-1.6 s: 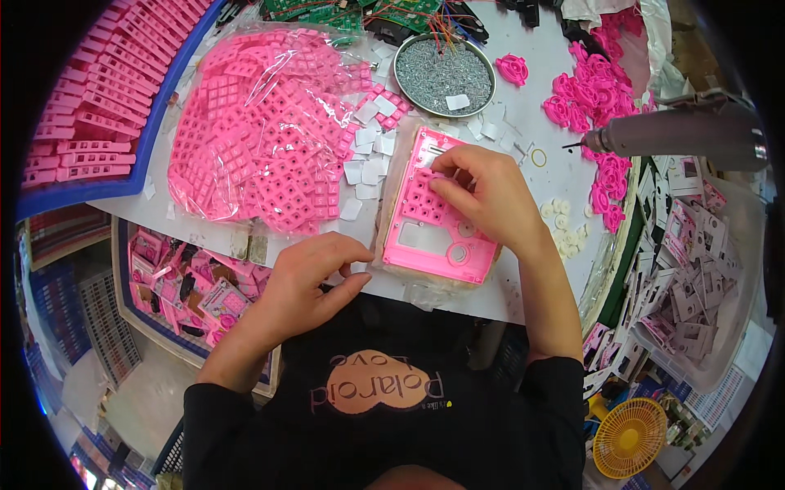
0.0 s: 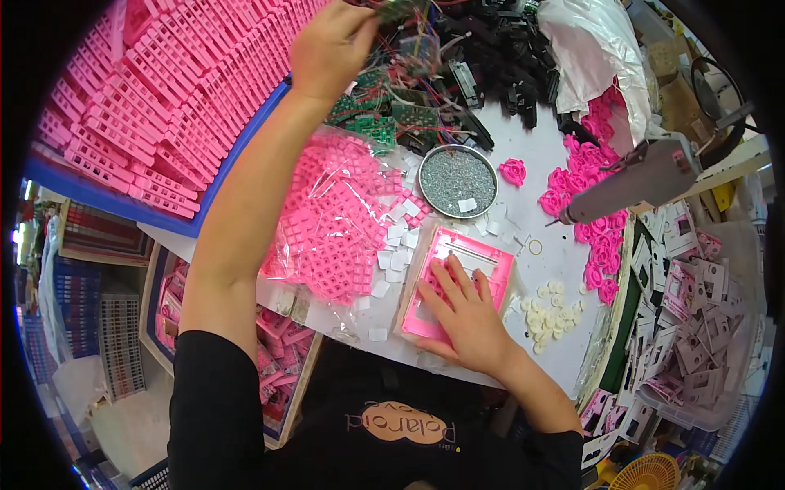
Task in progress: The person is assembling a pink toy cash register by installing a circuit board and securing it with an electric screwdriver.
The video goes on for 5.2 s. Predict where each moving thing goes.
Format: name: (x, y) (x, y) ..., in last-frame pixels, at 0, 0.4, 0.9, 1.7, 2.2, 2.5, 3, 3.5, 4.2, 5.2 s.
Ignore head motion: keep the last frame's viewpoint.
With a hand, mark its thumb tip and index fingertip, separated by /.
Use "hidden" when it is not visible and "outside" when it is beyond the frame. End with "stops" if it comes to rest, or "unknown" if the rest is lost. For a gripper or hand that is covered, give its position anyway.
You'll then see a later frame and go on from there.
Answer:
brown and green circuit board with wires: (395, 10) (312, 1) (422, 288) (366, 265) (391, 291) (376, 288) (417, 311) (440, 349) (440, 280) (443, 278)
left hand: (378, 22)/(371, 14) (300, 16)/(309, 18) (383, 293)/(384, 264) (346, 269)/(361, 256) (363, 287)/(393, 263) (354, 294)/(385, 273) (399, 310)/(416, 305) (432, 366)/(439, 360) (401, 364)/(409, 329) (420, 321)/(428, 295)
right hand: (420, 338)/(429, 280) (424, 296)/(423, 248) (436, 265)/(428, 231) (452, 309)/(467, 254) (418, 266)/(408, 263) (440, 288)/(406, 273) (465, 356)/(451, 353) (451, 356)/(450, 341) (452, 285)/(452, 254) (531, 263)/(539, 234)

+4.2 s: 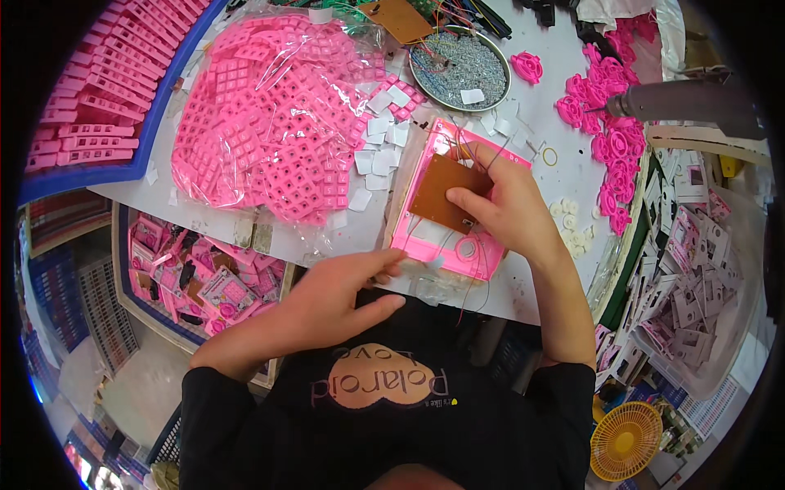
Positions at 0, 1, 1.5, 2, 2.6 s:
brown and green circuit board with wires: (449, 192) (460, 192) (482, 196) stops
gray electric screwdriver: (689, 103) (689, 103) (683, 125) (695, 259) (681, 259)
left hand: (392, 297)/(401, 251) (415, 242)/(423, 207) (477, 67)/(474, 62) (471, 214)/(470, 208) (486, 174)/(487, 162)
right hand: (454, 196)/(454, 155) (565, 180)/(579, 147) (636, 92)/(622, 58) (624, 236)/(635, 160) (626, 253)/(642, 193)

